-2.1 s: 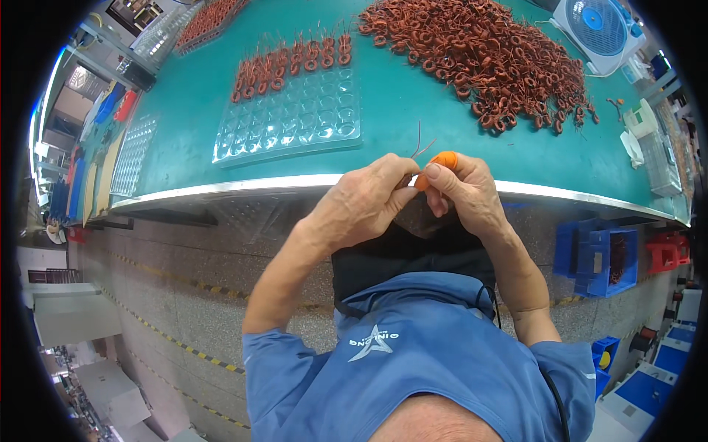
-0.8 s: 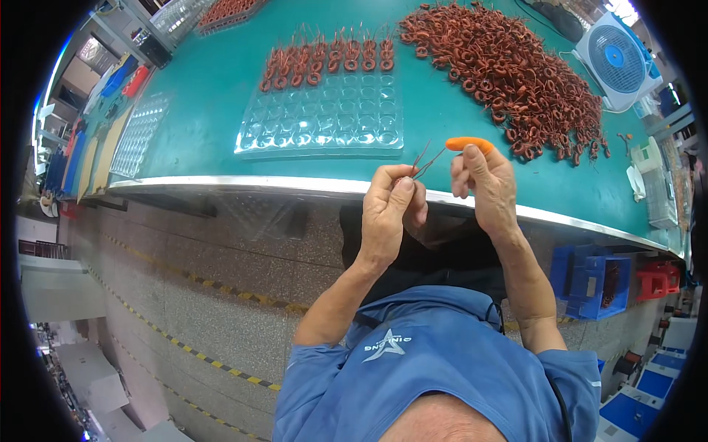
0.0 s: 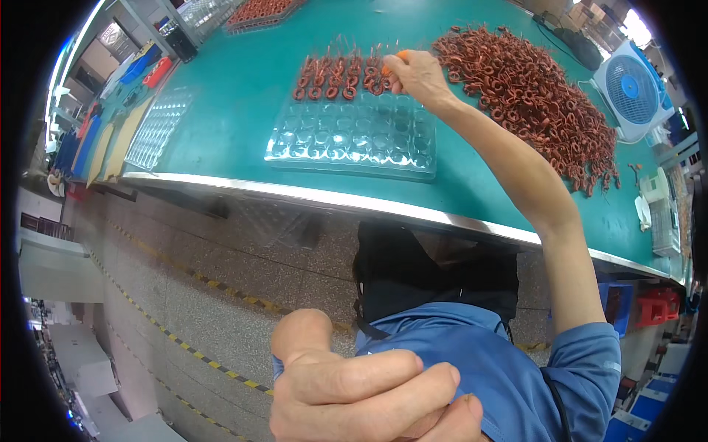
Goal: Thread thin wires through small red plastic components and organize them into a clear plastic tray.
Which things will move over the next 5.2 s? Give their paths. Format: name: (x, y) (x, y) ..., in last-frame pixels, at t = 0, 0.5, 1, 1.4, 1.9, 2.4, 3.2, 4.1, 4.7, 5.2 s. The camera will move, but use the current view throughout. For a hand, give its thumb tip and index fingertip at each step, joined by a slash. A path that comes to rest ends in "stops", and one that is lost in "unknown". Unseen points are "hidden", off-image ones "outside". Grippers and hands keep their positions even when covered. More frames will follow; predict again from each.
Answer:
red ring coil with wire leads: hidden hidden (473, 85) (492, 119) (498, 143) (507, 153) (477, 161) (485, 182) (499, 197) (493, 197)
left hand: (480, 428)/(488, 413) outside/(442, 434) (494, 381)/(506, 356) (475, 115)/(488, 119) (513, 149)/(510, 138) (513, 159)/(514, 152) (493, 170)/(492, 153) (501, 192)/(498, 178) (503, 200)/(500, 198) (497, 205)/(495, 205)
right hand: (390, 56)/(391, 72) (421, 50)/(424, 54) (479, 76)/(477, 75) (507, 104)/(493, 103) (522, 128)/(507, 133) (538, 150)/(531, 142) (515, 169)/(498, 163) (531, 183)/(509, 185) (521, 182)/(509, 188) (518, 180)/(506, 180)

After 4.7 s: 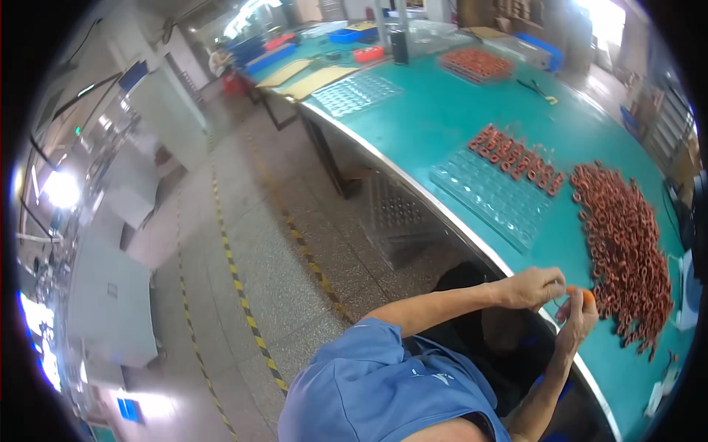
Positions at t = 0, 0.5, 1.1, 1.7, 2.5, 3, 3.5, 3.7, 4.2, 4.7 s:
red ring coil with wire leads: (559, 290) (554, 288) (558, 292) (557, 297) (563, 300) (549, 281) (527, 271) (520, 274) (545, 210) (542, 198)
left hand: (561, 287)/(559, 289) (555, 290)/(553, 292) (558, 294)/(558, 283) (547, 311)/(550, 292) (565, 298)/(562, 301) (550, 285)/(547, 276) (533, 277)/(528, 264) (527, 278)/(521, 265) (499, 212)/(497, 196) (503, 213)/(499, 203)
right hand: (579, 287)/(569, 290) (578, 287)/(569, 284) (574, 294)/(561, 297) (564, 297)/(555, 303) (577, 298)/(573, 289) (568, 283)/(568, 279) (546, 268)/(544, 264) (538, 267)/(534, 266) (562, 208)/(561, 208) (533, 168)/(536, 170)

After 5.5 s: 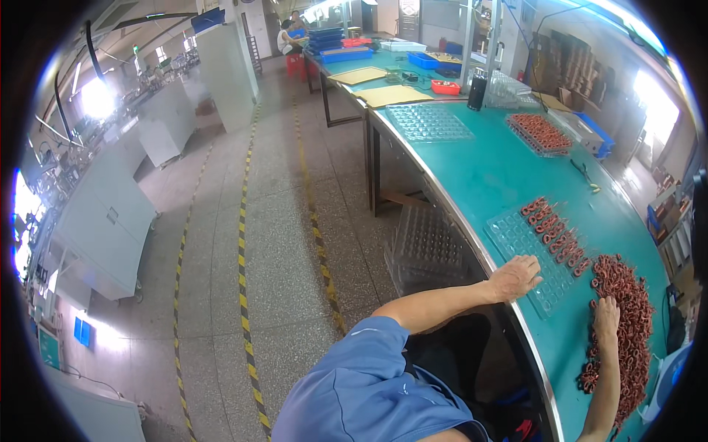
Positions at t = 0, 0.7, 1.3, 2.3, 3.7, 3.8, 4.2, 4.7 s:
red ring coil with wire leads: hidden hidden (581, 315) (584, 333) (575, 332) (574, 332) (567, 348) (564, 352)
left hand: (538, 281)/(535, 273) (532, 278)/(533, 272) (582, 319)/(579, 317) (586, 335)/(587, 329) (579, 341)/(584, 333) (575, 338)/(579, 331) (579, 342)/(568, 351) (580, 336)/(559, 361)
right hand: (598, 313)/(602, 309) (619, 302)/(619, 301) (590, 322)/(587, 317) (592, 346)/(595, 343) (587, 344)/(576, 339) (586, 343)/(578, 339) (584, 355)/(585, 351) (592, 356)/(592, 347)

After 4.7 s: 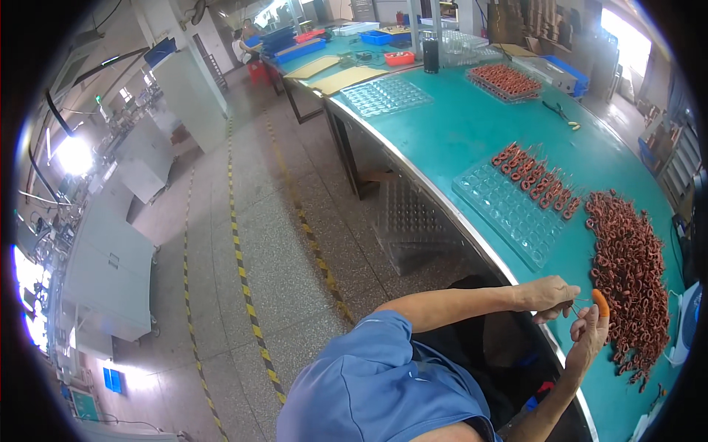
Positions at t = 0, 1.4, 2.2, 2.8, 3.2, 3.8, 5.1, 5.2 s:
red ring coil with wire leads: (565, 304) (553, 286) (563, 298) (570, 306) (569, 310) (558, 298) (556, 212) (556, 212)
left hand: (579, 284)/(561, 315) (559, 287)/(565, 289) (551, 315)/(557, 300) (573, 306)/(571, 304) (570, 312)/(567, 308) (562, 289)/(562, 290) (522, 225)/(523, 225) (523, 224)/(525, 226)
right hand: (598, 304)/(598, 294) (590, 290)/(577, 285) (569, 307)/(560, 315) (587, 312)/(578, 319) (581, 314)/(580, 295) (587, 305)/(581, 296) (610, 214)/(616, 205) (635, 233)/(638, 224)

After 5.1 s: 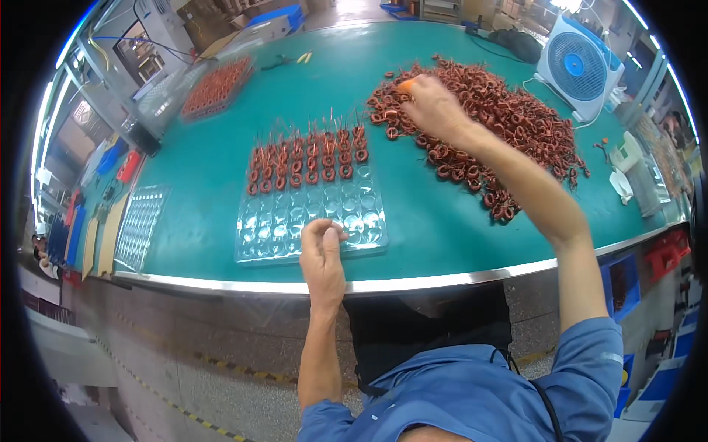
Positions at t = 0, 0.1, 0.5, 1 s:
small bunch of red ring coils: hidden hidden (498, 95) (460, 182)
left hand: (331, 229)/(333, 222) (330, 228)/(335, 222) (334, 226)/(337, 222) (396, 216)/(411, 205)
right hand: (409, 104)/(406, 89) (451, 89)/(447, 78) (497, 85)/(497, 84) (475, 152)/(463, 149)

